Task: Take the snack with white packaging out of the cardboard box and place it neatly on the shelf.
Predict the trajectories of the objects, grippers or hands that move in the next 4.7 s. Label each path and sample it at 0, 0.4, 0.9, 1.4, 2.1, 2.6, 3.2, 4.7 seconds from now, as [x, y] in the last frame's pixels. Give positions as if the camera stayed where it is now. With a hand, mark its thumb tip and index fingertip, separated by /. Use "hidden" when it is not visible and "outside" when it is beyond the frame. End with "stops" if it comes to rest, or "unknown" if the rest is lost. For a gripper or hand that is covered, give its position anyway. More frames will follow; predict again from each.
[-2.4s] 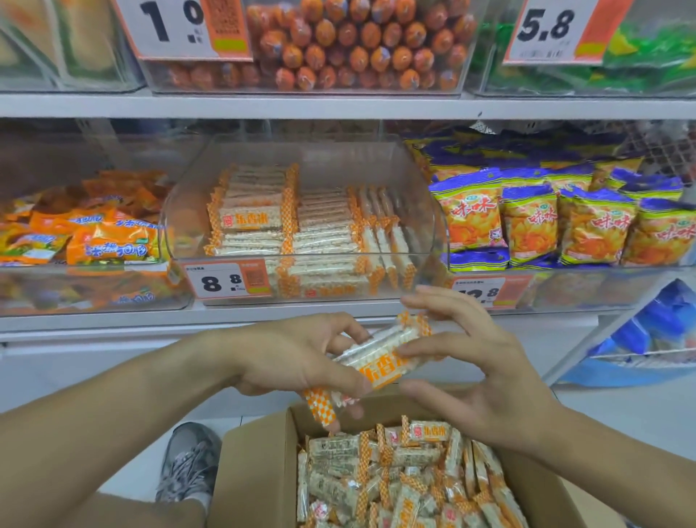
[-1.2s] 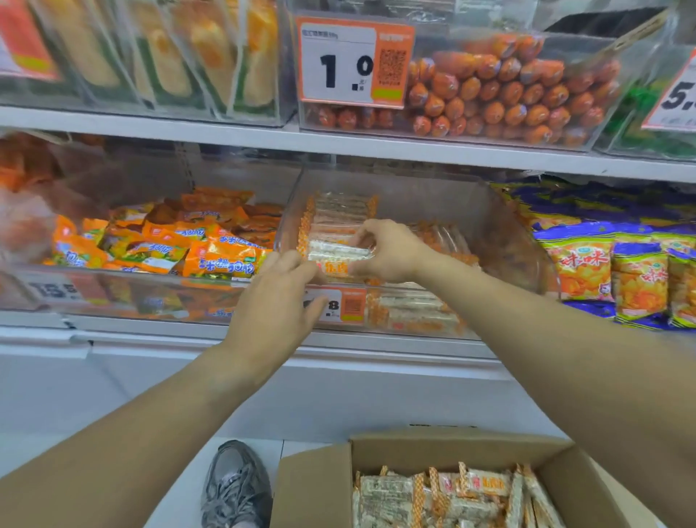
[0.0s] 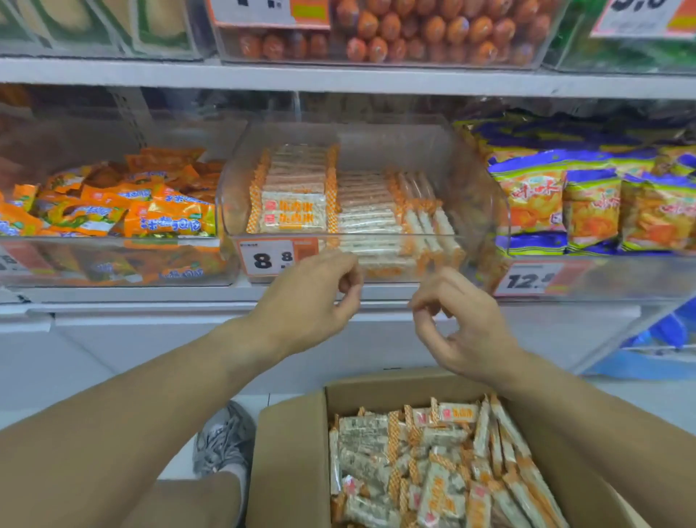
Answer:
white snack bar with orange ends: hidden hidden hidden [444, 382] [426, 323] [422, 325] [455, 333] [374, 222]
white snack bar with orange ends: hidden hidden hidden [481, 384] [526, 362] [486, 337] [505, 344] [364, 246]
left hand: [355, 285]/[355, 287] [411, 428]/[409, 413] [406, 444]/[403, 433] [483, 396]/[466, 404] [434, 345]/[443, 332] [450, 321]/[443, 318] [471, 327]/[464, 335] [339, 246]/[311, 210]
right hand: [420, 301]/[415, 303] [491, 454]/[488, 422] [469, 470]/[466, 463] [499, 417]/[492, 380] [539, 397]/[506, 358] [507, 359]/[490, 320] [514, 350]/[521, 275] [385, 255]/[385, 219]

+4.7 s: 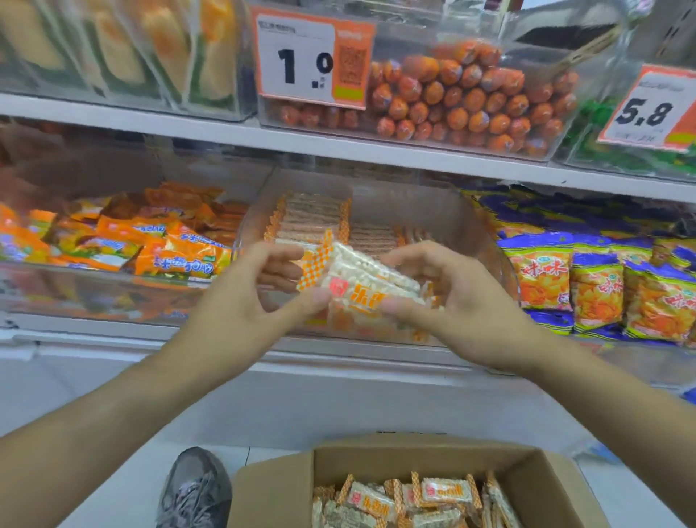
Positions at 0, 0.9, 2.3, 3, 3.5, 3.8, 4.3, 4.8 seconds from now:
white snack bar with orange ends: [372, 270] [287, 259] [285, 263] [300, 271] stops
white snack bar with orange ends: [361, 293] [287, 272] [285, 274] [294, 278] stops
white snack bar with orange ends: hidden hidden hidden hidden hidden outside [529, 493] [501, 481]
left hand: [337, 295]/[312, 256] [251, 270]/[238, 249] [250, 276]/[238, 252] [396, 486]/[389, 482] outside outside [439, 418]/[431, 426] [429, 425]/[423, 430]
right hand: [382, 306]/[383, 270] [299, 280]/[308, 255] [305, 280]/[301, 240] [488, 512]/[497, 512] outside outside/[477, 518] [542, 460]/[530, 438] [532, 457]/[504, 411]

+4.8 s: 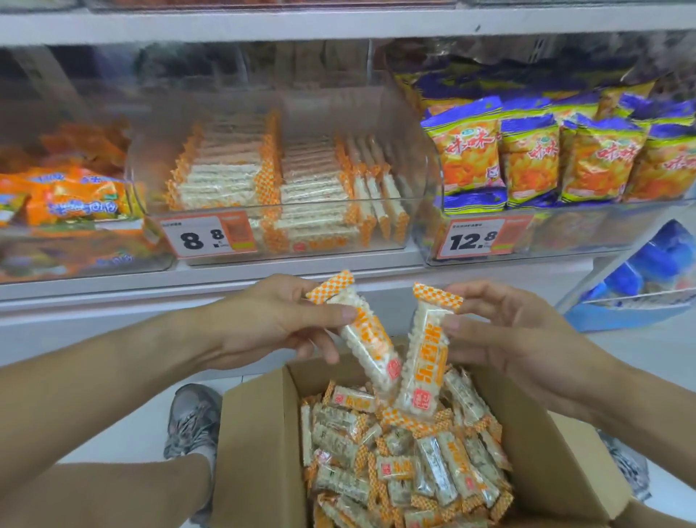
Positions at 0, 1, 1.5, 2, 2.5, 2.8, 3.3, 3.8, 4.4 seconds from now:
white snack bar with orange ends: [368, 337] [362, 342] [301, 215] [219, 185] [210, 193] stops
white snack bar with orange ends: [425, 357] [374, 354] [299, 237] [220, 197] [209, 204] stops
left hand: [352, 320]/[353, 327] [374, 380]/[389, 315] [274, 247]/[278, 175] [186, 225]/[165, 165] [186, 219]/[161, 167] [189, 218]/[163, 168] [192, 189]/[195, 161] [373, 399]/[379, 391] [383, 401]/[370, 398]
right hand: [449, 331]/[436, 298] [408, 346]/[423, 310] [320, 238]/[320, 191] [229, 188]/[224, 173] [223, 203]/[220, 195] [219, 204]/[228, 221] [313, 221]/[298, 212] [434, 407]/[432, 390] [400, 434]/[408, 418]

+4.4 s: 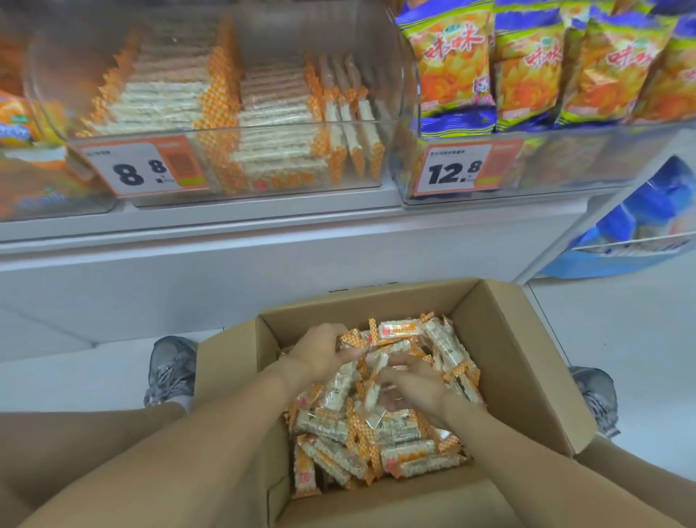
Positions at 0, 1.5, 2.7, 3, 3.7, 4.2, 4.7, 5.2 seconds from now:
white snack bar with orange ends: [340, 383] [272, 239] [255, 65] [229, 61] [200, 38] [278, 24] [258, 24] [257, 30]
white snack bar with orange ends: [375, 383] [333, 198] [245, 70] [218, 65] [191, 56] [271, 37] [255, 35] [255, 41]
left hand: [359, 347]/[347, 344] [286, 256]/[300, 227] [226, 130]/[202, 99] [218, 119]/[193, 87] [197, 46]/outside [208, 85]/[202, 95] [215, 94]/[210, 98] [226, 112]/[210, 95]
right hand: [375, 379]/[385, 363] [317, 247]/[356, 217] [271, 55]/[275, 44] [222, 71]/[248, 64] [222, 106]/[231, 36] [282, 59]/[293, 16] [258, 32]/[269, 8] [274, 33]/[270, 15]

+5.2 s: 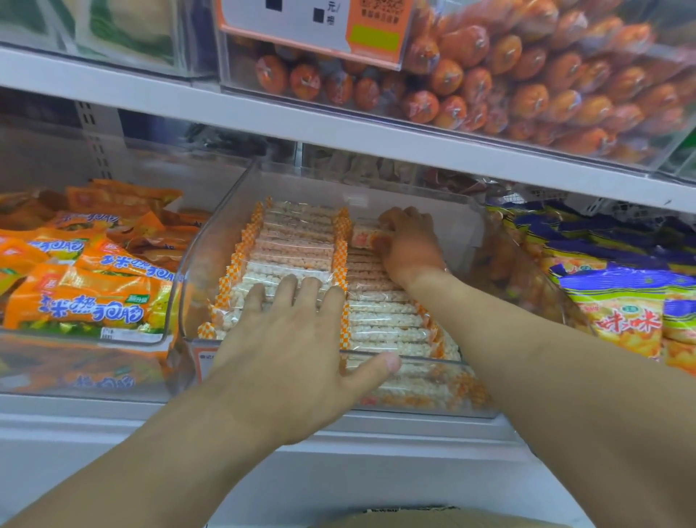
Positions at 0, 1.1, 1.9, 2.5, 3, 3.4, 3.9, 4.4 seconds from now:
white snack bar with orange ends: [370, 231] [437, 250] stops
white snack bar with orange ends: [368, 240] [440, 266] stops
left hand: [396, 358]/[342, 302] outside outside outside outside outside/[479, 493] [555, 507]/outside outside
right hand: [383, 235]/[380, 219] outside outside outside/[534, 523] outside outside/[637, 470] outside outside

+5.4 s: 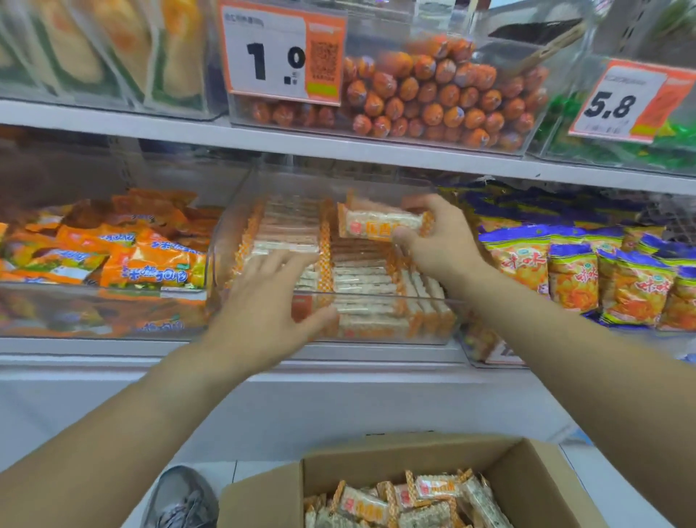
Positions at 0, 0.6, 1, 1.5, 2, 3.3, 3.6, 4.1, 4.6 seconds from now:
white snack bar with orange ends: [383, 216] [357, 220] [354, 221] [379, 228] stops
white snack bar with orange ends: [381, 226] [358, 230] [354, 232] [378, 237] stops
white snack bar with orange ends: hidden hidden hidden hidden hidden [448, 456] [463, 440] [459, 424] [468, 364]
white snack bar with orange ends: hidden hidden hidden hidden hidden [523, 436] [515, 434] [497, 416] [461, 381]
left hand: [336, 303]/[319, 256] [319, 314]/[309, 283] [320, 300]/[310, 280] [396, 338]/[399, 336] outside [448, 464]/[438, 440] [460, 440]/[455, 402] [486, 402]/[463, 407] [458, 386]/[458, 338]
right hand: [394, 233]/[401, 209] [382, 229]/[372, 213] [376, 228]/[376, 206] [437, 444]/[429, 437] outside [537, 447]/[524, 442] [523, 422]/[508, 439] [525, 429]/[498, 394] [475, 409]/[467, 356]

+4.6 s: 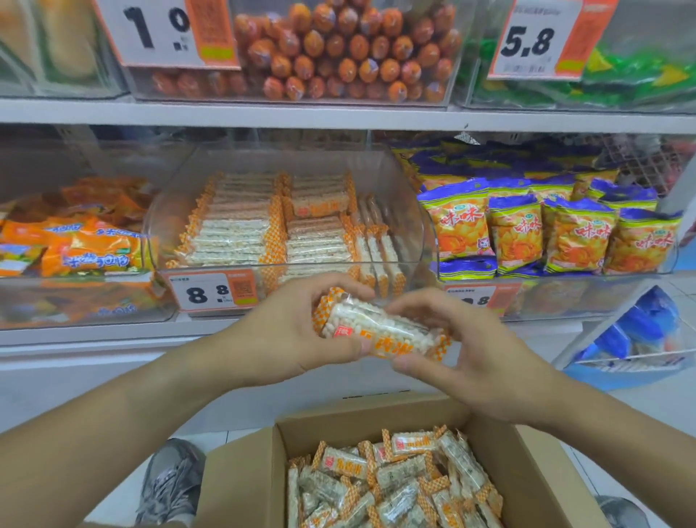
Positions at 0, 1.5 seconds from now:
white snack bar with orange ends: [385, 321] [313, 206]
white snack bar with orange ends: [378, 339] [311, 219]
left hand: [374, 343]/[377, 297] [259, 274]/[258, 265]
right hand: [391, 363]/[385, 314] [316, 220]/[310, 211]

